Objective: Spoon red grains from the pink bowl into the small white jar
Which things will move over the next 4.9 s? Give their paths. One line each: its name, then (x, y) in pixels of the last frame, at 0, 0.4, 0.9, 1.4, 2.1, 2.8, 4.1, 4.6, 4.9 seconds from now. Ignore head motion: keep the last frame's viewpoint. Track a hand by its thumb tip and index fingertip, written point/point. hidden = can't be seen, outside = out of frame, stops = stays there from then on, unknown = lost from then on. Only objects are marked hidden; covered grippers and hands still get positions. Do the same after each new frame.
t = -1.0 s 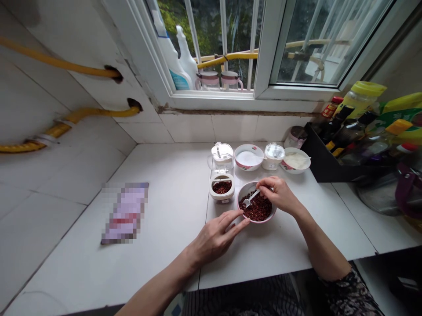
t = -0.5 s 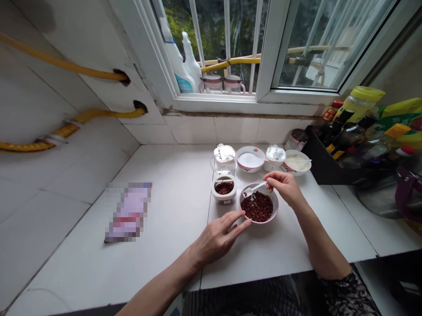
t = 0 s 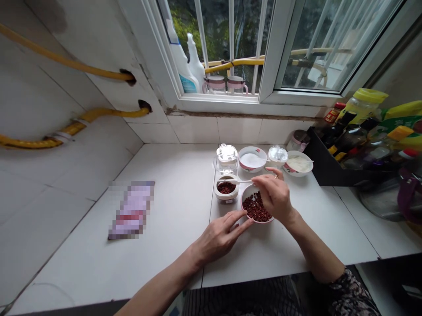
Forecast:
small white plastic spoon: (241, 182) (233, 191) (245, 183) (269, 198) (257, 200) stops
right hand: (261, 183)/(251, 184) (249, 189)/(236, 192) (263, 180)/(255, 182) (277, 191)/(268, 196) (266, 188)/(261, 194) (268, 186)/(264, 189) (266, 187)/(261, 192) stops

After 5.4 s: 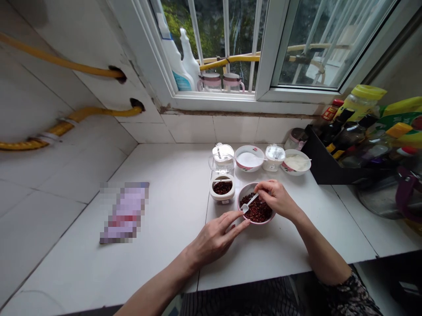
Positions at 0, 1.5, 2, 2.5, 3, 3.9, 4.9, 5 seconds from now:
small white plastic spoon: (251, 202) (252, 197) (253, 196) (250, 201) (252, 188) (252, 198) stops
right hand: (261, 190)/(255, 195) (262, 187)/(257, 192) (264, 185)/(259, 190) (260, 189)/(254, 194) (263, 178)/(260, 180) (261, 187)/(256, 193) stops

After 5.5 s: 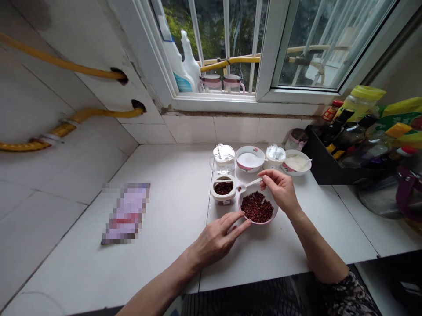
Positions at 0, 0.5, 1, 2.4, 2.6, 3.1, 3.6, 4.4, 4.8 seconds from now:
small white plastic spoon: (250, 184) (254, 190) (256, 202) (241, 180) (232, 187) (251, 200) (253, 197) (252, 186) (232, 187)
right hand: (262, 175)/(258, 176) (268, 180)/(261, 184) (264, 188)/(259, 195) (256, 174)/(250, 174) (249, 187)/(237, 189) (260, 188)/(255, 195) (264, 186)/(258, 191) (263, 176)/(260, 178) (252, 190)/(238, 191)

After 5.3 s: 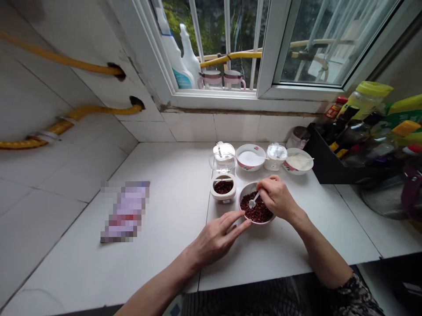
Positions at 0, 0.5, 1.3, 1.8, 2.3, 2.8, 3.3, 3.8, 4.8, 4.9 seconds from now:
small white plastic spoon: (255, 198) (253, 201) (253, 201) (255, 197) (234, 185) (252, 198) (254, 196) (254, 189) (252, 199) (252, 199)
right hand: (263, 187)/(258, 193) (261, 189)/(255, 195) (263, 188)/(257, 194) (266, 184)/(261, 189) (249, 186)/(237, 188) (261, 187)/(256, 193) (265, 184)/(259, 189) (265, 178)/(262, 180) (262, 187)/(256, 193) (261, 188)/(255, 194)

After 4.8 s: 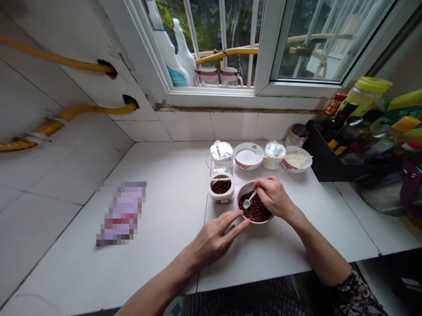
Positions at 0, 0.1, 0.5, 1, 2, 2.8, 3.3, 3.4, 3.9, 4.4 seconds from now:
small white plastic spoon: (251, 198) (251, 199) (251, 200) (253, 196) (234, 182) (250, 197) (250, 198) (250, 198) (253, 193) (252, 194)
right hand: (260, 187)/(254, 192) (259, 187)/(253, 193) (261, 188)/(255, 193) (263, 183)/(259, 189) (249, 179)/(242, 179) (259, 187)/(253, 191) (260, 185)/(255, 192) (260, 186)/(255, 191) (264, 182)/(259, 187) (262, 183)/(258, 186)

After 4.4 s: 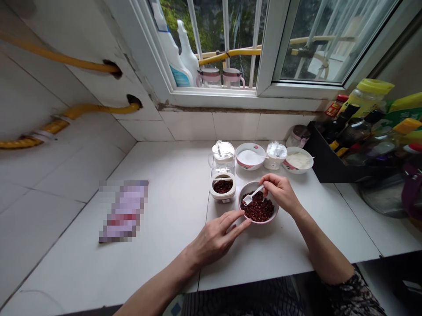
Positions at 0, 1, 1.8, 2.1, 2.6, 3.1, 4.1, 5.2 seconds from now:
small white plastic spoon: (253, 194) (263, 191) (255, 201) (254, 200) (255, 198) (251, 185) (252, 198) (237, 183)
right hand: (264, 183)/(260, 187) (273, 179)/(268, 185) (263, 187)/(259, 194) (263, 186)/(258, 193) (265, 184)/(260, 191) (263, 175)/(258, 176) (260, 188)/(255, 194) (251, 182)/(244, 181)

